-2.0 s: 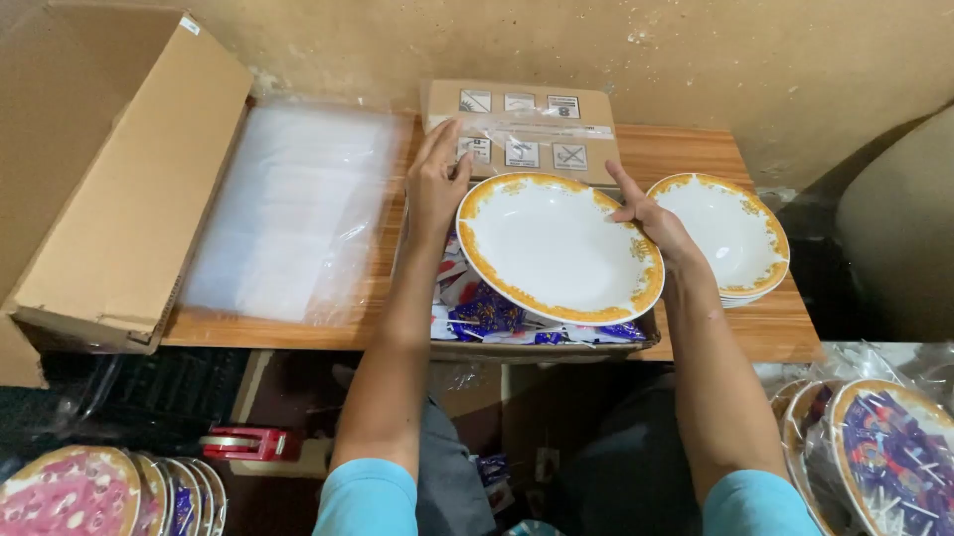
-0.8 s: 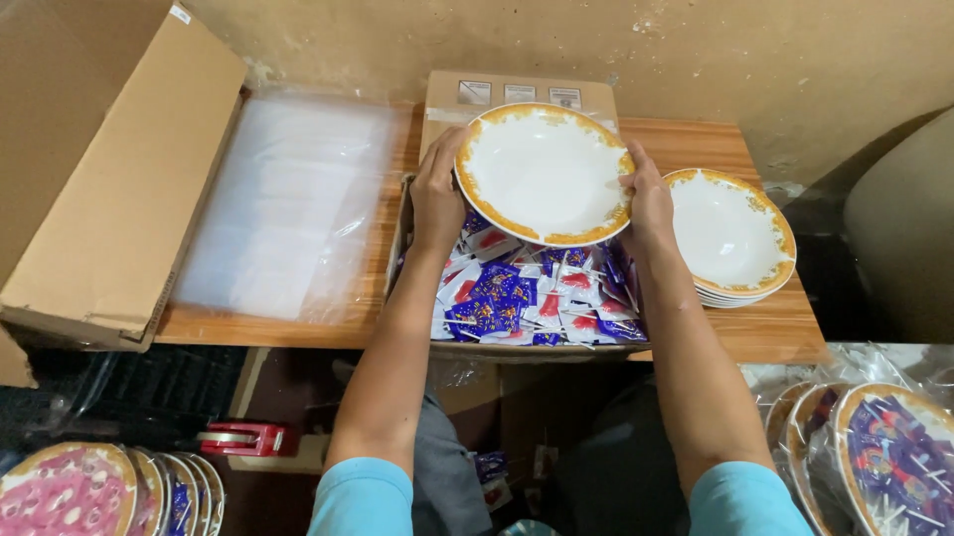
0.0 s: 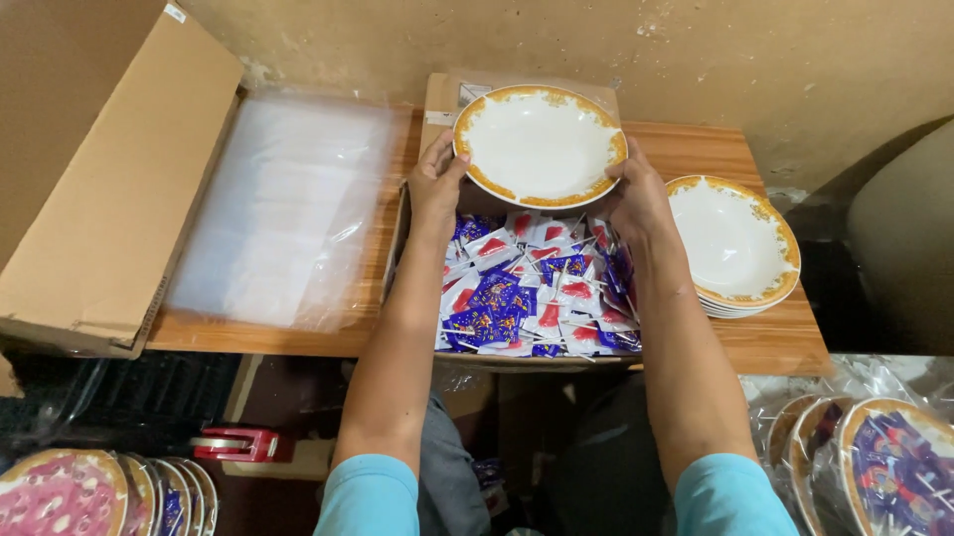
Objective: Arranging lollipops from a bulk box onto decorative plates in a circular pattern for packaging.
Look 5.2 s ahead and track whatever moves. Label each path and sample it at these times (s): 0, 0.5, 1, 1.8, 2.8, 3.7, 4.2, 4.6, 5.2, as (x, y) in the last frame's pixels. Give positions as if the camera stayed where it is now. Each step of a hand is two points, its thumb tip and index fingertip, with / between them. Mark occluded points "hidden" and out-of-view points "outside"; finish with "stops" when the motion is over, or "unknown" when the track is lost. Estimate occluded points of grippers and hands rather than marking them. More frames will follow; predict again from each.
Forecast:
purple wrapped lollipop: hidden hidden hidden hidden (490, 168) (497, 128) stops
purple wrapped lollipop: hidden hidden hidden hidden (574, 172) (554, 125) (546, 129) stops
purple wrapped lollipop: hidden hidden hidden hidden hidden hidden (555, 235) (557, 233) (575, 230)
left hand: (470, 156)/(448, 131) (471, 150)/(453, 116) (447, 174)/(451, 166) (462, 264)/(466, 262) (468, 192)/(470, 191) (492, 142)/(493, 140) (447, 215)/(453, 219) (458, 254)/(454, 247) (459, 247)/(458, 247)
right hand: (607, 167)/(626, 131) (599, 148)/(626, 133) (617, 179)/(614, 173) (597, 232)/(594, 225) (606, 178)/(614, 175) (576, 145)/(577, 143) (620, 214)/(614, 208) (594, 247)/(584, 242) (620, 222)/(616, 213)

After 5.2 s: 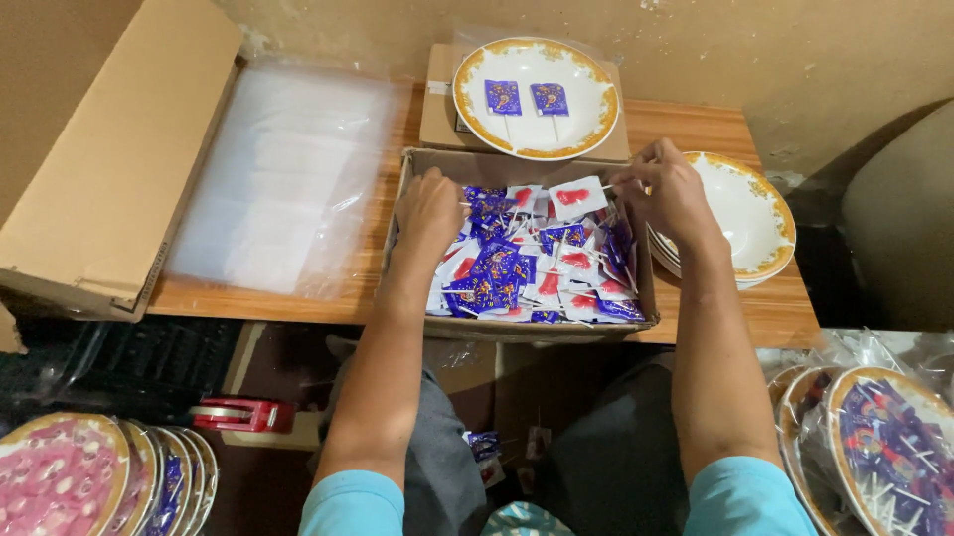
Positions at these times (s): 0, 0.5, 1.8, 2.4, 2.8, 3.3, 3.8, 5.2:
purple wrapped lollipop: (486, 204) (475, 151) (523, 96) stops
purple wrapped lollipop: (577, 197) (567, 131) (564, 107) (569, 109) (569, 109) (569, 109) (569, 109) hidden
purple wrapped lollipop: hidden hidden hidden (483, 201) (477, 205) (485, 212) (475, 113) (503, 89)
purple wrapped lollipop: hidden hidden hidden hidden hidden (560, 188) (564, 125) (563, 91)
left hand: (462, 212)/(460, 213) (445, 179)/(446, 176) (494, 114)/(489, 113) (467, 216)/(460, 202) (461, 172)/(463, 167) (439, 215)/(446, 208) (455, 154)/(456, 153) (489, 113)/(488, 106)
right hand: (622, 189)/(618, 180) (597, 155)/(595, 149) (587, 118)/(591, 115) (535, 217)/(545, 215) (535, 218)/(541, 213) (592, 195)/(599, 194) (587, 150)/(587, 146) (584, 114)/(587, 112)

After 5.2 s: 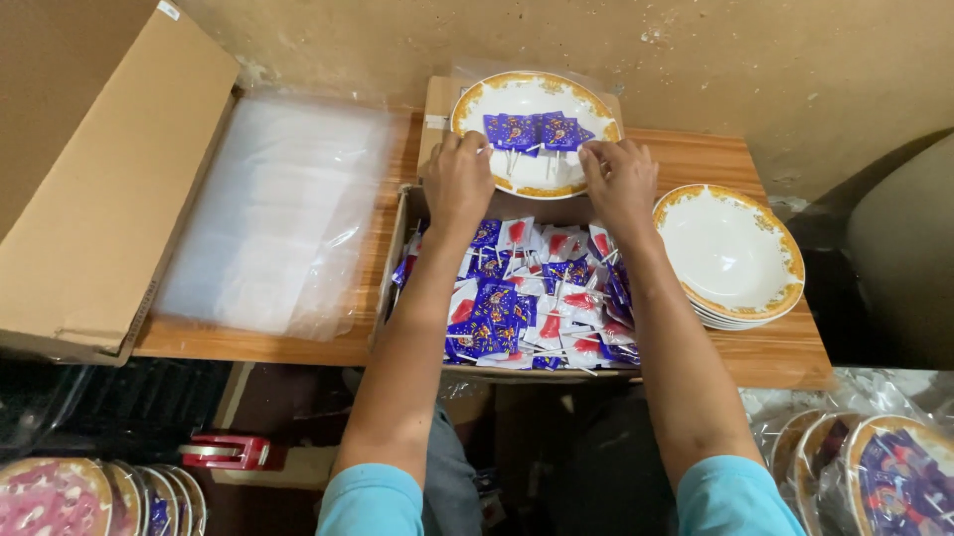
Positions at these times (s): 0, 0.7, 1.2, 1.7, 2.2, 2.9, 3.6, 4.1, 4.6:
purple wrapped lollipop: hidden (500, 295) (488, 277) (491, 258) (485, 162) (504, 139) (494, 140) stops
purple wrapped lollipop: hidden hidden (553, 303) (572, 188) (533, 161) (553, 135) stops
left hand: (485, 154)/(484, 146) (512, 262)/(509, 260) (471, 243)/(476, 234) (442, 246)/(447, 248) (451, 189)/(459, 189) (495, 168)/(493, 162) (461, 244)/(484, 239) (462, 257)/(477, 257) (471, 234)/(479, 229)
right hand: (583, 154)/(586, 152) (577, 258)/(566, 248) (585, 289)/(578, 276) (611, 222)/(610, 207) (559, 185)/(560, 183) (565, 161)/(568, 154) (577, 234)/(571, 225) (540, 293)/(541, 280) (575, 243)/(572, 230)

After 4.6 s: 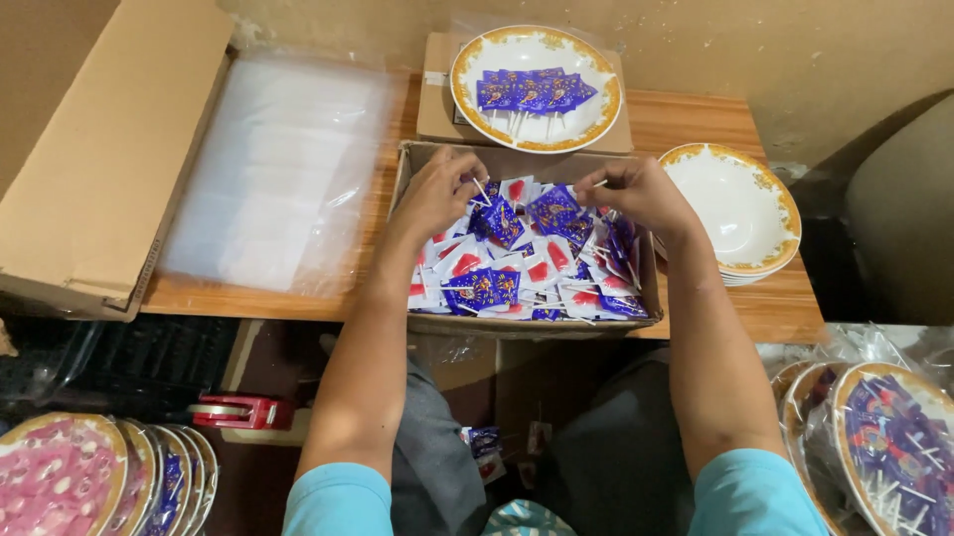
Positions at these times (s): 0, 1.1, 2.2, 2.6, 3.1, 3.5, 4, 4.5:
purple wrapped lollipop: (501, 222) (484, 114) (497, 82) (497, 85) (504, 66) stops
purple wrapped lollipop: (555, 208) (546, 126) (540, 124) (566, 92) (565, 93) hidden hidden hidden
left hand: (475, 190)/(483, 185) (451, 149)/(457, 146) (487, 109)/(486, 113) (486, 128)/(489, 134) (514, 117)/(505, 112) (480, 108)/(488, 97) (464, 130)/(471, 122) (481, 208)/(505, 199)
right hand: (578, 198)/(575, 185) (571, 146)/(574, 138) (567, 138)/(567, 132) (579, 114)/(581, 110) (568, 123)/(577, 119) (505, 124)/(540, 101) (517, 102)/(544, 89) (549, 204)/(545, 193)

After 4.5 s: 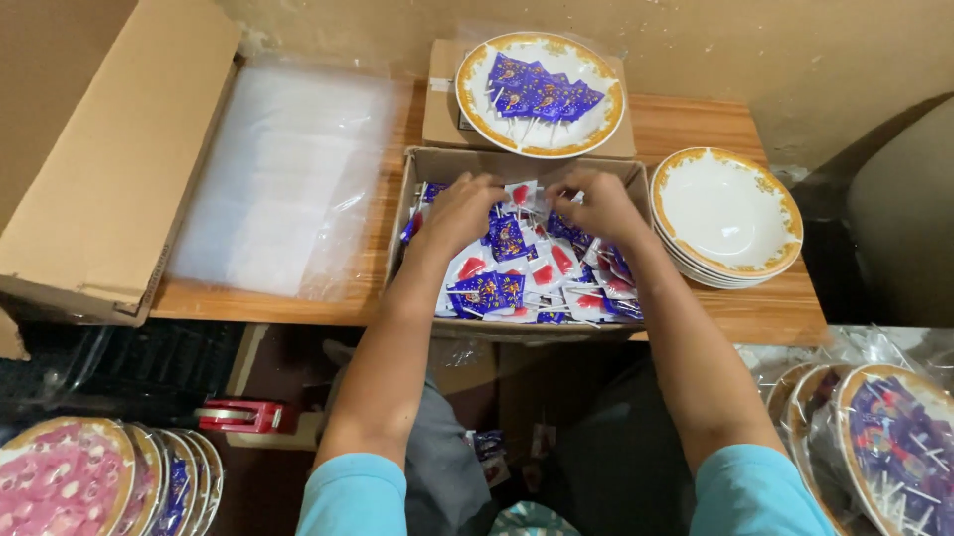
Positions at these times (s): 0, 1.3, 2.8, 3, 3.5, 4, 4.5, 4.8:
purple wrapped lollipop: (507, 238) (487, 101) (516, 94) (513, 99) (513, 99) (513, 99) hidden hidden
purple wrapped lollipop: (569, 229) (574, 136) (573, 89) (574, 90) (574, 90) (574, 90) (574, 90) hidden
purple wrapped lollipop: hidden hidden hidden hidden hidden hidden (579, 138) (550, 123)
left hand: (484, 212)/(507, 203) (463, 142)/(467, 134) (511, 123)/(513, 114) (473, 119)/(473, 115) (525, 218)/(523, 217) (494, 218)/(499, 215) (465, 164)/(471, 158) (464, 151)/(469, 148)
right hand: (551, 207)/(547, 196) (608, 152)/(613, 144) (574, 117)/(578, 116) (603, 120)/(604, 118) (576, 241)/(566, 229) (580, 218)/(580, 210) (621, 159)/(627, 149) (581, 143)/(589, 141)

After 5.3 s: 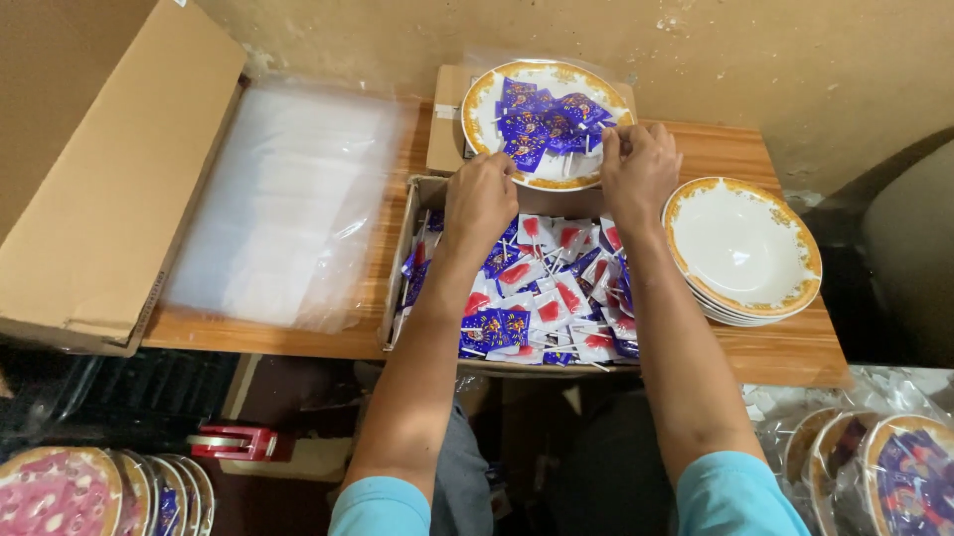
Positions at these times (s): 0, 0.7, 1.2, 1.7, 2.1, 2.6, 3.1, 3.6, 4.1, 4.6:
purple wrapped lollipop: hidden hidden hidden (496, 229) (488, 235) (489, 148) (506, 144) (512, 124) (505, 133) (505, 133)
purple wrapped lollipop: hidden hidden hidden (519, 276) (533, 269) (564, 163) (569, 134) (579, 129) hidden hidden
left hand: (506, 181)/(514, 174) (498, 153)/(498, 143) (475, 173)/(477, 170) (476, 249)/(470, 240) (449, 257)/(455, 252) (476, 191)/(474, 191) (486, 181)/(486, 183) (520, 159)/(519, 157) (485, 164)/(484, 154) (461, 240)/(460, 233)
right hand: (608, 134)/(614, 139) (527, 162)/(577, 137) (573, 131)/(590, 140) (562, 266)/(555, 254) (578, 263)/(578, 252) (587, 206)/(588, 196) (575, 166)/(578, 161) (584, 160)/(587, 157) (516, 171)/(554, 130) (581, 204)/(582, 194)

